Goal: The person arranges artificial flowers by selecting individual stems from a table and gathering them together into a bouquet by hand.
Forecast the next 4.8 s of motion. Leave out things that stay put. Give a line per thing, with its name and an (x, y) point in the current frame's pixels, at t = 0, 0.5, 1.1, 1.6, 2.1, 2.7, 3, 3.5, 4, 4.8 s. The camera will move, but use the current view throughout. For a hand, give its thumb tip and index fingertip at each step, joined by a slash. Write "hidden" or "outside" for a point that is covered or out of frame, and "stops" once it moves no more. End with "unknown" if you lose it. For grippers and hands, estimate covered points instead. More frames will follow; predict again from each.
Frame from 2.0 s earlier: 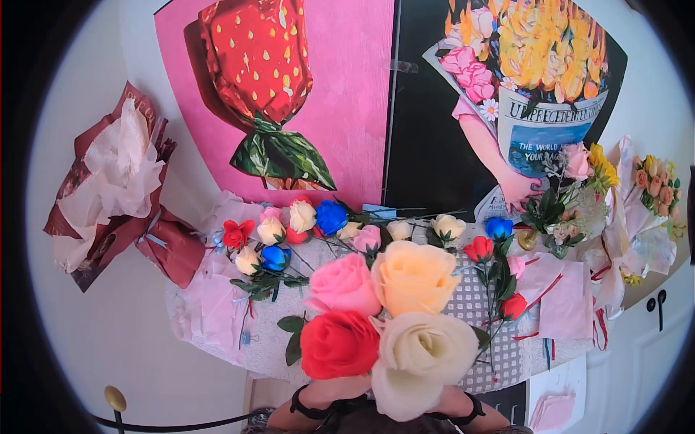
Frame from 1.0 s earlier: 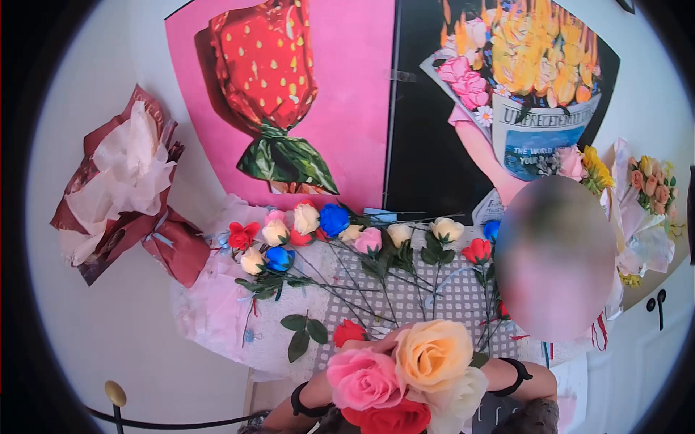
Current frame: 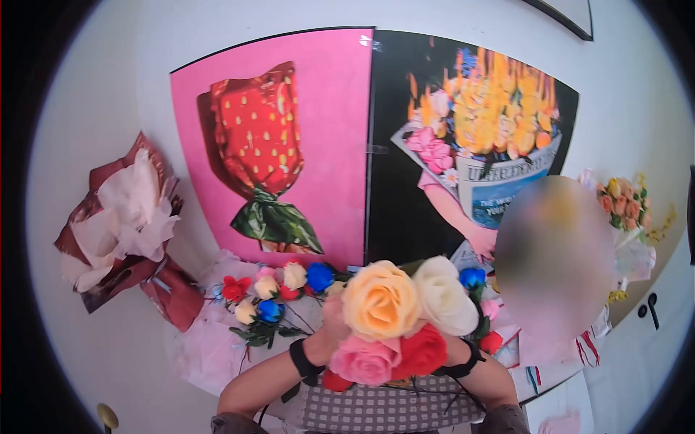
bouquet of peach, pink and red roses: (400, 323) (404, 316) (390, 303) (384, 313) (392, 311) (389, 307) (362, 306) (178, 295) (189, 297) (213, 294)
white rose: (445, 295) (446, 298) (429, 264) (418, 273) (432, 281) (423, 278) (399, 272) (193, 266) (209, 274) (240, 273)
blue rose: (319, 277) (319, 277) (319, 277) (319, 277) (319, 277) (319, 277) (319, 277) (319, 277) (319, 277) (334, 222)
left hand: (392, 319)/(391, 295) (388, 320)/(383, 309) (384, 316)/(384, 295) (382, 337)/(387, 317) (372, 328)/(376, 307) (352, 320)/(356, 301) (352, 309)/(357, 291) (237, 319)/(244, 329) (233, 327)/(241, 336) (250, 327)/(257, 336)
right hand: (387, 349)/(387, 312) (411, 305)/(401, 280) (405, 299)/(361, 281) (398, 323)/(369, 305) (379, 340)/(375, 323) (384, 351)/(373, 320) (368, 337)/(363, 291) (352, 327)/(353, 318) (345, 286)/(344, 280) (347, 254)/(351, 245)

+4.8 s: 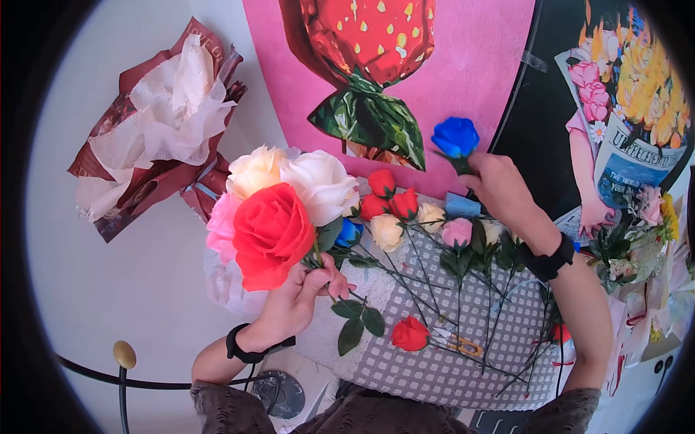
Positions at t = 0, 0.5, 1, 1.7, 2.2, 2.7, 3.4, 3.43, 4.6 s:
bouquet of peach, pink and red roses: (274, 215) (225, 240) (252, 250) (283, 288) (233, 271) (343, 304) (344, 336) (338, 342) (197, 262)
white rose: (320, 187) (256, 211) (292, 221) (325, 261) (265, 231) (406, 261) (392, 294) (385, 295) (221, 211)
blue rose: (455, 137) (389, 206) stops
cream rose: (386, 231) (382, 230) (424, 104) (377, 127) (318, 224) stops
left hand: (324, 268)/(330, 279) (275, 289)/(284, 299) (297, 292)/(303, 300) (321, 332)/(320, 307) (310, 316)/(319, 324) (337, 312)/(337, 325) (362, 311)/(356, 321) (367, 313)/(360, 322) (304, 316)/(305, 328)
right hand: (467, 182)/(472, 172) (392, 264)/(401, 260) (449, 229)/(443, 234) (428, 237)/(442, 243) (337, 349)/(338, 312) (376, 350)/(367, 336) (398, 351)/(377, 336) (397, 354)/(376, 338) (435, 211)/(433, 199)

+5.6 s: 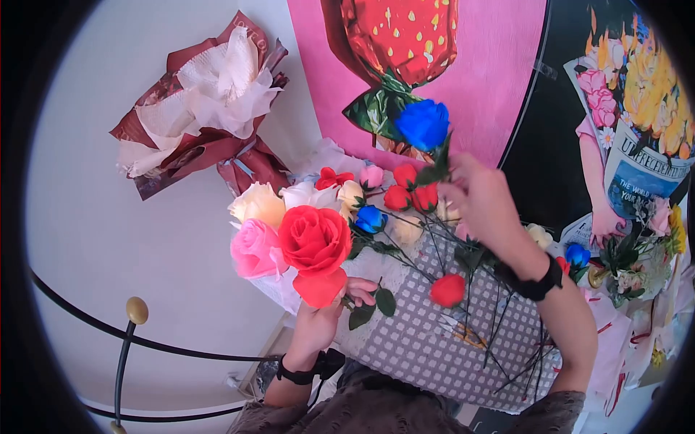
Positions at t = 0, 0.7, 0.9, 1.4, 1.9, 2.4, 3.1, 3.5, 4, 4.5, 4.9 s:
bouquet of peach, pink and red roses: (291, 233) (284, 236) (284, 237) (298, 230) (337, 263) (331, 272) (380, 244) (403, 240) (418, 265) (414, 306) (415, 288)
white rose: (309, 197) (302, 199) (301, 200) (318, 198) (360, 223) (354, 239) (410, 217) (440, 220) (462, 248) (454, 280) (451, 265)
blue rose: (422, 125) (353, 178) (352, 177) (373, 153) (434, 216) (395, 175) (405, 193) stops
blue rose with leafy stem: (577, 254) (577, 254) (577, 254) (577, 254) (577, 254) (577, 254) (583, 261) (581, 232) (648, 244) (505, 286) (501, 262)
left hand: (336, 282)/(346, 291) (330, 286)/(353, 289) (328, 288)/(350, 290) (336, 284)/(354, 289) (383, 312)/(381, 283) (383, 318)/(380, 298) (415, 298)/(422, 284) (432, 299)/(436, 291) (437, 313)/(439, 316) (434, 364)/(441, 323) (434, 346)/(441, 313)
right hand: (446, 191)/(447, 168) (421, 277)/(422, 275) (428, 275)/(427, 269) (428, 247)/(419, 242) (417, 296)/(423, 289) (423, 292)/(424, 280) (566, 302)/(568, 303) (573, 283)/(573, 289) (591, 286)/(583, 295) (460, 349)/(457, 331) (459, 340)/(453, 324)

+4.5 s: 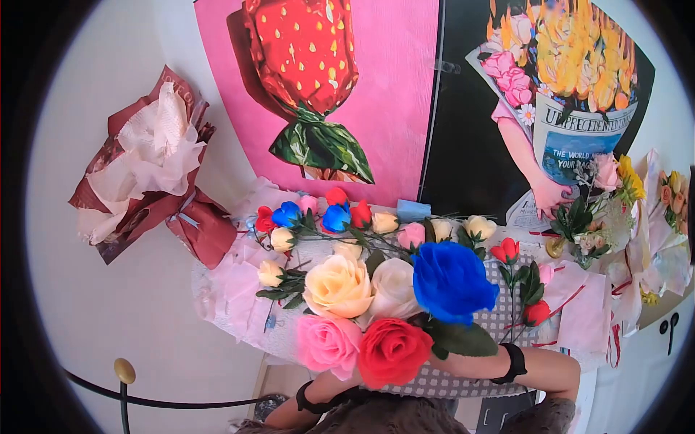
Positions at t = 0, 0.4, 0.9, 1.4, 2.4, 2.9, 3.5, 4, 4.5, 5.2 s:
bouquet of peach, pink and red roses: (361, 320) (359, 304) (343, 309) (374, 316) (419, 294) (388, 273) (414, 325) (438, 354) (445, 360) (451, 348)
white rose: (393, 289) (388, 275) (375, 280) (417, 291) (456, 269) (428, 246) (436, 292) (455, 324) (452, 320) (461, 283)
blue rose with leafy stem: (452, 282) (442, 261) (485, 200) (461, 214) stops
left hand: (395, 369)/(392, 331) (393, 353)/(390, 321) (388, 362)/(385, 319) (391, 377)/(396, 335) (403, 358)/(407, 321) (395, 336)/(403, 322) (403, 366)/(414, 348) (431, 352)/(435, 299) (428, 362)/(452, 312) (466, 314)/(465, 286)
right hand: (416, 351)/(407, 335) (411, 343)/(401, 330) (468, 271)/(477, 254) (402, 328)/(396, 312) (415, 318)/(406, 291) (397, 337)/(390, 312) (406, 372)/(407, 337) (422, 375)/(409, 337) (440, 366)/(425, 339) (447, 349)/(426, 326)

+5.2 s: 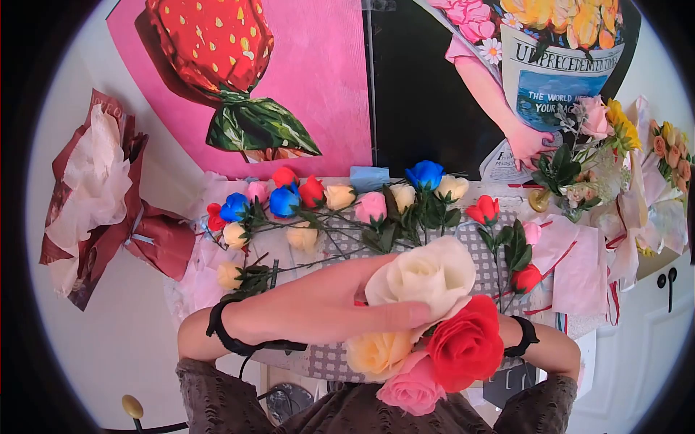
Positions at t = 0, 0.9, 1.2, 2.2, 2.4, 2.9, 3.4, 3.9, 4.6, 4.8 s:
bouquet of peach, pink and red roses: (426, 345) (454, 360) (484, 362) (463, 325) (440, 322) (471, 291) (474, 303) (475, 309) (479, 276) (489, 278)
white rose: (421, 280) (413, 295) (411, 316) (277, 197) (324, 241) (336, 299) (384, 365) (407, 353) (401, 323) (395, 333)
left hand: (427, 328)/(430, 277) (435, 330)/(442, 291) (420, 295)/(444, 287) (302, 224)/(302, 181) (341, 267)/(328, 218) (378, 351)/(378, 262) (384, 410)/(412, 315) (387, 328)/(400, 268) (403, 335)/(423, 316) (389, 334)/(407, 316)
right hand: (421, 347)/(393, 322) (444, 338)/(411, 323) (431, 362)/(408, 310) (444, 323)/(437, 278) (449, 317)/(434, 293) (454, 323)/(446, 294) (419, 299)/(417, 267) (431, 303)/(431, 276) (434, 296)/(420, 271) (442, 294)/(422, 272)

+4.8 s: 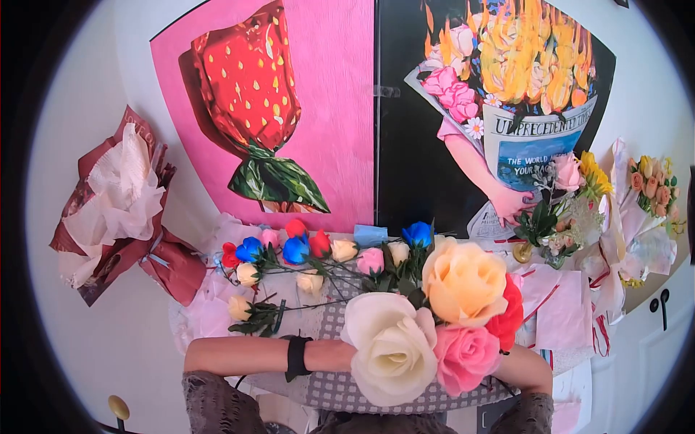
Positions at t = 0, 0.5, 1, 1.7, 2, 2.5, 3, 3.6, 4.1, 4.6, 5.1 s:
bouquet of peach, pink and red roses: (469, 317) (468, 319) (502, 275) (519, 262) (510, 243) (452, 232) (457, 279) (444, 289) (390, 366) (396, 374) (390, 374)
white rose: (389, 347) (392, 332) (414, 293) (446, 257) (429, 228) (230, 256) (231, 288) stops
left hand: (383, 357)/(399, 343) (387, 354)/(400, 339) (413, 345)/(423, 332) (415, 330)/(421, 319) (392, 311)/(405, 311) (255, 293)/(277, 301) (391, 363)/(386, 347) (385, 354)/(387, 354) (381, 404)/(357, 369) (391, 393)/(406, 382) (395, 392)/(410, 379)
right hand: (429, 331)/(412, 313) (444, 324)/(422, 314) (442, 307)/(424, 302) (411, 323)/(407, 291) (428, 291)/(418, 295) (416, 270)/(406, 280) (390, 316)/(367, 318) (387, 352)/(381, 342) (396, 407)/(411, 356) (404, 374)/(438, 319) (399, 388)/(436, 323)

